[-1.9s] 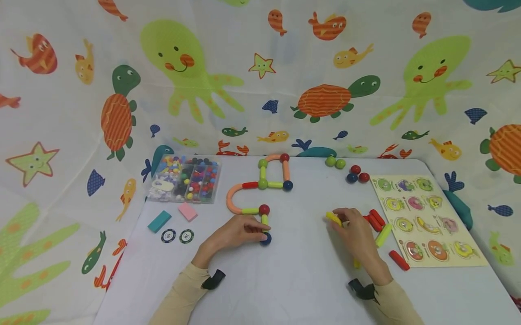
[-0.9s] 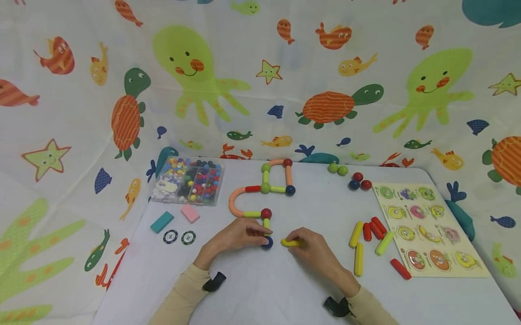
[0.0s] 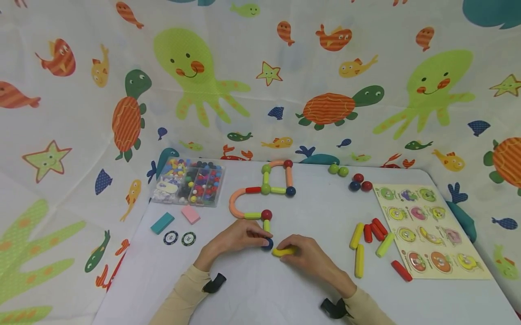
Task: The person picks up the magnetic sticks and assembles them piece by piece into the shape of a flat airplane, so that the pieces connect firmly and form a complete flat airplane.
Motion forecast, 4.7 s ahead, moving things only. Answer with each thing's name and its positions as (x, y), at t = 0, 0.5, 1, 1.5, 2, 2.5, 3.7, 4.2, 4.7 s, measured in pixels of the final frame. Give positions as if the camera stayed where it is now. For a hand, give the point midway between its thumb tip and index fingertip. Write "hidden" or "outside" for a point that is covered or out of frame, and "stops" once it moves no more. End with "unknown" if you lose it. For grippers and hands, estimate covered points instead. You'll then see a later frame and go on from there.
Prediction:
red magnetic ball: (366, 186) (366, 186) (366, 186) (367, 186) (366, 186) (368, 183) (298, 240) stops
left hand: (265, 242) (265, 242) (271, 238) (285, 249) (284, 252) (285, 254) (286, 255) (286, 254) (286, 249)
right hand: (276, 255) (273, 254) (307, 215) (370, 177) (367, 183) (368, 181) (294, 242) (293, 241) (297, 235)

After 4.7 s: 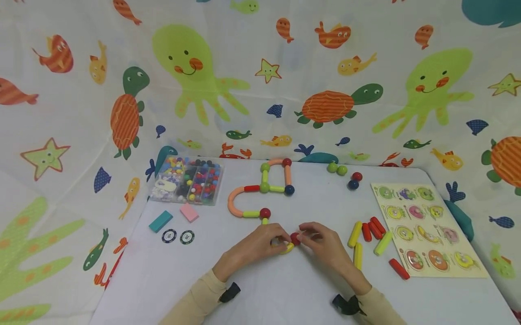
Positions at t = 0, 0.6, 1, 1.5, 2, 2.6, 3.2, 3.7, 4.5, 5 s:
long straight yellow magnetic stick: (355, 234) (355, 234) (355, 234) (354, 229) (334, 216) (299, 217) (295, 222) stops
left hand: (285, 247) (285, 240) (289, 239) (290, 239) (290, 239) (291, 240) (290, 242) (289, 239) (292, 230) (294, 230)
right hand: (296, 234) (362, 204) (366, 224) (347, 230) (331, 216) (297, 217) (292, 222) (293, 222) (359, 177) (353, 182)

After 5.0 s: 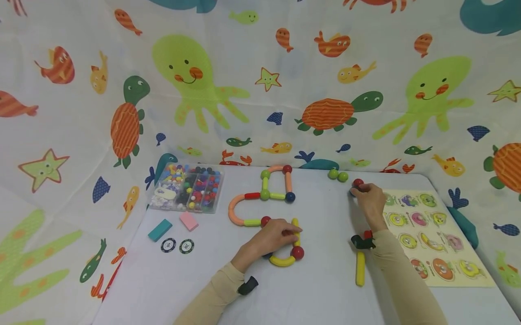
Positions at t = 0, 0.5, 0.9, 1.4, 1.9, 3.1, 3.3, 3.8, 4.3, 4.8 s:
dark blue magnetic ball: (353, 191) (344, 188) (308, 203) (298, 214) stops
short red magnetic stick: (381, 232) (381, 232) (381, 232) (381, 232) (381, 232) (380, 229) (379, 229) (377, 213) (295, 209) (279, 220)
left hand: (295, 238) (295, 238) (296, 239) (297, 240) (288, 229) (268, 218) stops
right hand: (354, 188) (342, 187) (305, 201) (295, 213) (293, 214) (379, 225) (376, 228) (372, 214) (292, 212) (274, 224)

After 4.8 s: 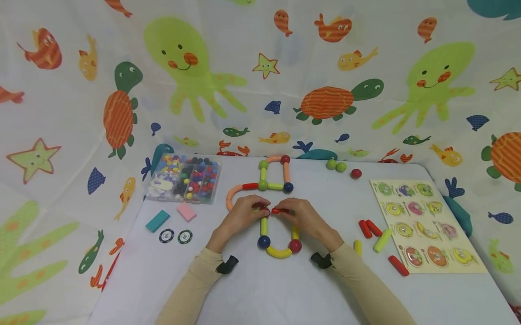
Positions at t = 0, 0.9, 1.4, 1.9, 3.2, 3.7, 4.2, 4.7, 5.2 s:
long light green magnetic stick: (382, 240) (382, 240) (382, 240) (382, 240) (382, 240) (383, 237) (385, 205) (320, 190) (303, 192)
right hand: (272, 215) (293, 196) (288, 206) (286, 208) (388, 227) (381, 238) (382, 208) (316, 190) (300, 190)

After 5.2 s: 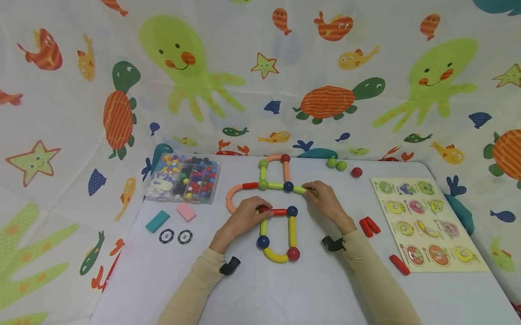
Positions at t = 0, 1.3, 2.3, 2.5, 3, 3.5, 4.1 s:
long straight yellow magnetic stick: (359, 255) (359, 255) (333, 217) (324, 209) (310, 208) stops
right hand: (300, 190) (359, 230) (330, 219) (321, 211) (307, 209) (305, 207) (351, 168)

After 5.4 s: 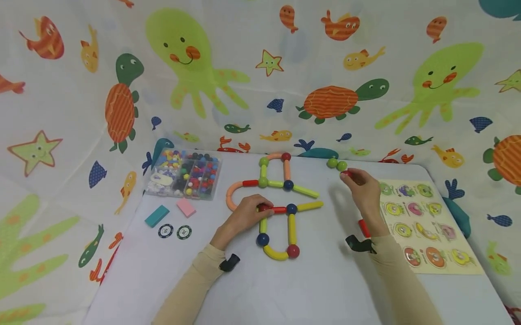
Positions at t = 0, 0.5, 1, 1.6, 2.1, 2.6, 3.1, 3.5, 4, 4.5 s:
red magnetic ball: (345, 174) (324, 197) stops
left hand: (269, 211) (268, 211) (290, 201) (309, 196) (307, 205) (305, 204) (304, 202) (276, 193) (248, 201) (248, 206)
right hand: (342, 172) (318, 194) (320, 193) (320, 193) (320, 193) (319, 194) (319, 195) (327, 191) (360, 188) (373, 218)

